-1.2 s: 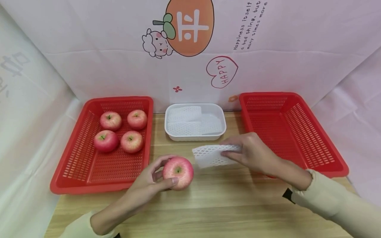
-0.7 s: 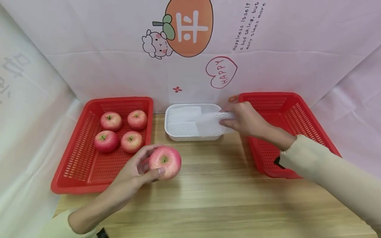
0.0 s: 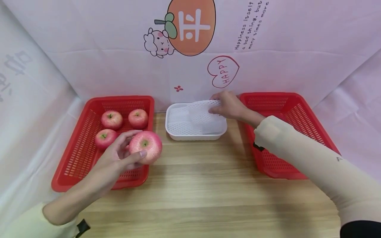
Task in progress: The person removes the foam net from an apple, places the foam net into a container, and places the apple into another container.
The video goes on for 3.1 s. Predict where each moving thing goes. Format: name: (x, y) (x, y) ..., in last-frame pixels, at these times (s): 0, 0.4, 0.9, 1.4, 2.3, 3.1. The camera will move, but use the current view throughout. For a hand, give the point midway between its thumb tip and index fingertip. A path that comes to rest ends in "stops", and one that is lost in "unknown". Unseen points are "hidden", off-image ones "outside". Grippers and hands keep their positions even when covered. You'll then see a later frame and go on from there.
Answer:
red apple: (146, 147) (130, 142) (125, 148) (126, 155) (131, 163) hidden
left hand: (148, 140) (133, 136) (129, 140) (129, 148) (137, 160) unknown
right hand: (212, 107) (212, 110) (214, 115) (214, 120) (214, 112) unknown

